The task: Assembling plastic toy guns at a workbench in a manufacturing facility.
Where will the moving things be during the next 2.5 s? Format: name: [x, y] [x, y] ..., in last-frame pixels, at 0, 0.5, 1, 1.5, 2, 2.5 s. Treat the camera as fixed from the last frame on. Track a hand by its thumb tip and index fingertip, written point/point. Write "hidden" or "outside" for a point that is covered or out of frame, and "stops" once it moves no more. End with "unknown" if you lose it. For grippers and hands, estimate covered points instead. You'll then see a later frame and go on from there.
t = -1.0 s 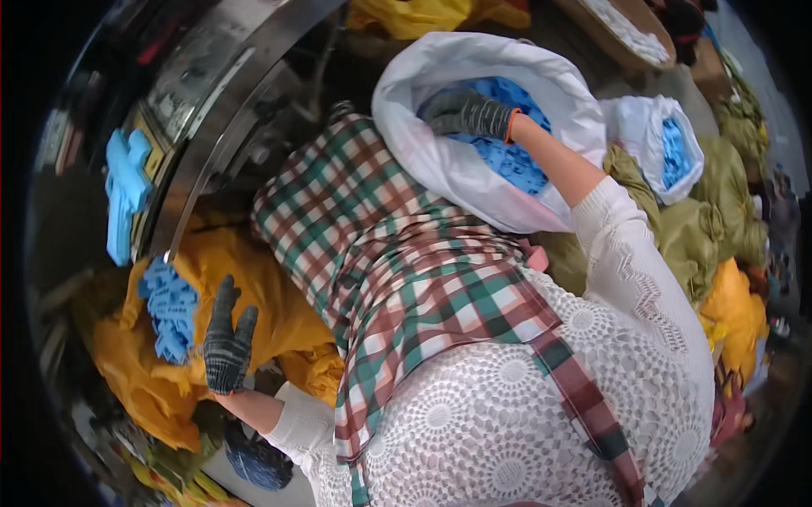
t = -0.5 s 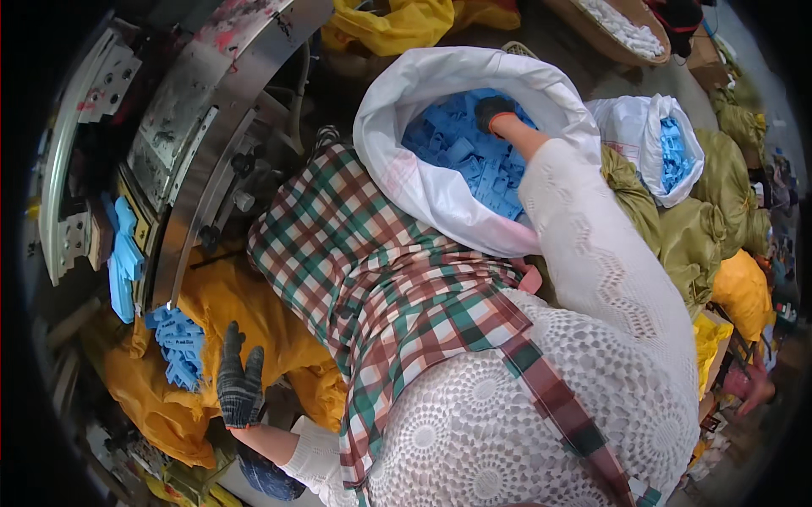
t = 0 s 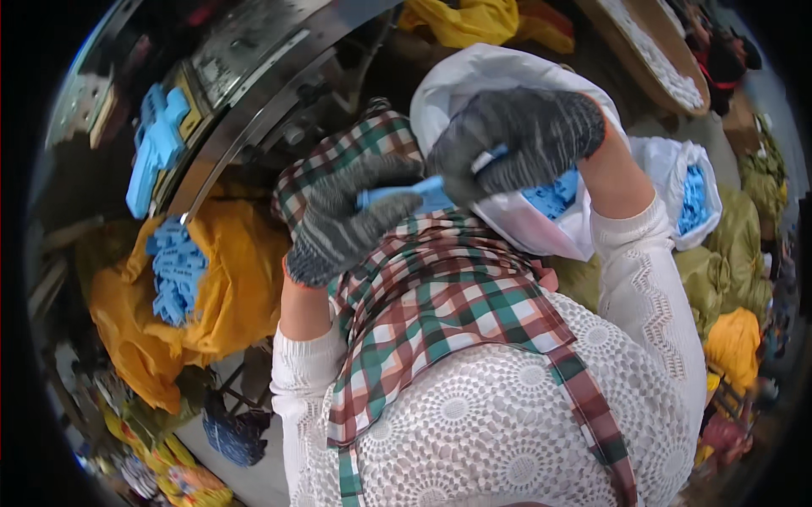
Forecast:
light blue plastic toy gun: [156, 139] [156, 139] [141, 164] hidden hidden hidden
light blue plastic toy gun: [429, 191] [264, 148] [174, 151] [159, 142] stops
left hand: [408, 206]/[400, 162] [183, 199]/[197, 168] [174, 216]/[135, 201] [204, 284]/[168, 272] [259, 278]/[249, 248] [310, 261]/[300, 222]
right hand: [479, 188]/[448, 180] [353, 154]/[321, 118] [240, 122]/[204, 84] [269, 103]/[248, 85] [555, 137]/[559, 124] [571, 108]/[562, 91]

